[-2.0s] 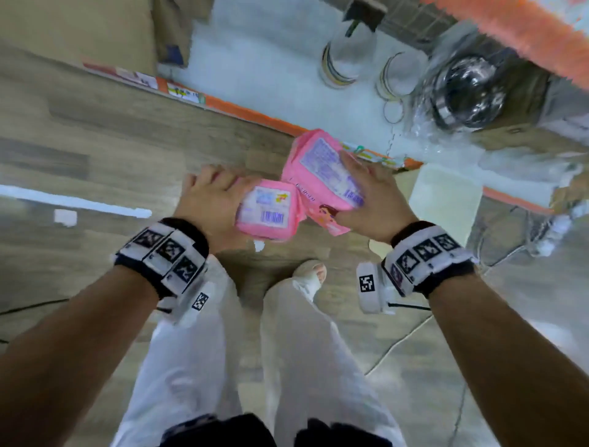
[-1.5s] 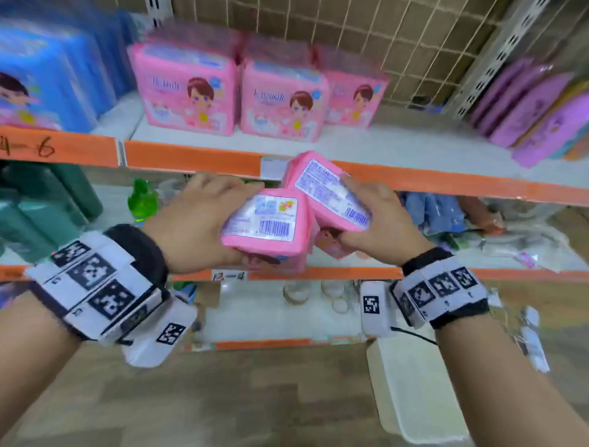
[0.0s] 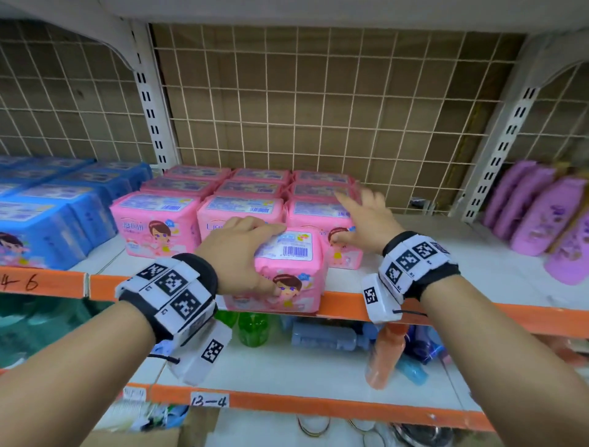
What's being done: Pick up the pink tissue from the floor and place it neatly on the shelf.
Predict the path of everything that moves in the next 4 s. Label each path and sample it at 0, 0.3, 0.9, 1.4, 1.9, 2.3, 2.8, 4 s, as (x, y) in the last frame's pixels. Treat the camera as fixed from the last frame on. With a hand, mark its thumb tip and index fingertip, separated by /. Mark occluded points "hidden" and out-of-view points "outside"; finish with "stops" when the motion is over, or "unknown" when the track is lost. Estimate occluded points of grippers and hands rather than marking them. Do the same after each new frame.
pink tissue pack: (287, 269) (322, 273) (327, 259) (316, 255) (330, 252) (302, 255) (294, 241) (294, 241)
pink tissue pack: (324, 226) (327, 211) stops
left hand: (283, 292)/(287, 220) (333, 274)/(321, 197) (315, 261)/(305, 213) (303, 271)/(297, 214) (312, 272)/(298, 208) (218, 212)/(196, 176) (195, 215)/(161, 192) (170, 217)/(165, 190)
right hand: (331, 235)/(335, 189) (327, 287)/(327, 227) (327, 268)/(333, 217) (316, 269)/(325, 216) (329, 259)/(335, 211) (258, 245)/(268, 202) (210, 240)/(234, 203) (176, 228)/(200, 192)

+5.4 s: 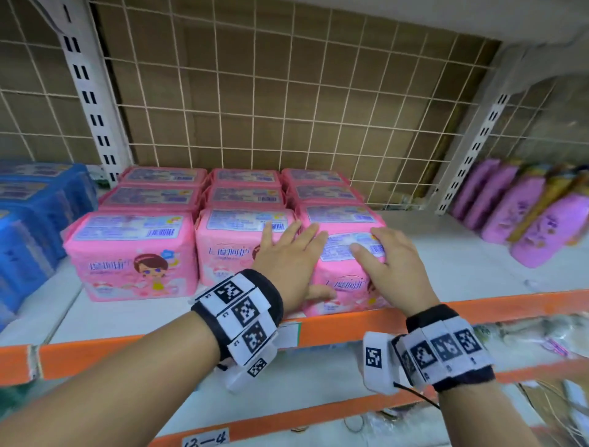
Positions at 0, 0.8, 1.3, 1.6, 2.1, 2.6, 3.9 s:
pink tissue pack: (348, 272) (230, 291) hidden hidden hidden hidden hidden
blue tissue pack: (14, 263) (14, 263) (27, 293) (8, 297) (23, 290) outside outside
blue tissue pack: (28, 226) (28, 226) (28, 226) outside (17, 224) outside outside
blue tissue pack: (28, 194) (28, 194) outside (12, 196) (42, 196) (48, 193) (48, 193)
blue tissue pack: (48, 173) (48, 173) (15, 169) (31, 178) (58, 180) hidden hidden
left hand: (340, 291)/(327, 225) outside outside outside outside outside outside
right hand: (353, 246)/(369, 229) outside outside outside outside/(10, 175) outside outside

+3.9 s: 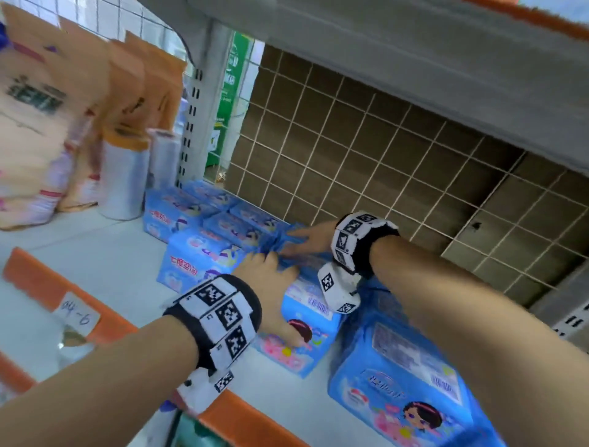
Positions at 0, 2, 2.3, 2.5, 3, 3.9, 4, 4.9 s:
blue tissue pack: (405, 382) (405, 382) (405, 382) (405, 382) (405, 382) (393, 386) (395, 385) (431, 418)
blue tissue pack: (299, 323) (316, 322) (316, 322) (316, 322) (299, 320) (305, 321) (309, 322) (346, 368)
blue tissue pack: (308, 265) hidden hidden (333, 277) stops
blue tissue pack: (304, 238) hidden hidden hidden (335, 251) stops
small blue tissue pack: (170, 214) (207, 243) (214, 232) (199, 234) (194, 230) (194, 230) (194, 230) hidden
left hand: (302, 345)/(297, 270) (185, 237)/(195, 225) (198, 258)/(207, 220) (209, 249)/(227, 209) (254, 304)/(278, 257) (342, 383)/(378, 324) (346, 385)/(383, 324) outside
right hand: (282, 254)/(290, 234) (201, 217)/(216, 202) (211, 214)/(226, 203) (238, 209)/(253, 201) (310, 352)/(301, 266) (360, 392)/(391, 332) (365, 390)/(392, 331) outside

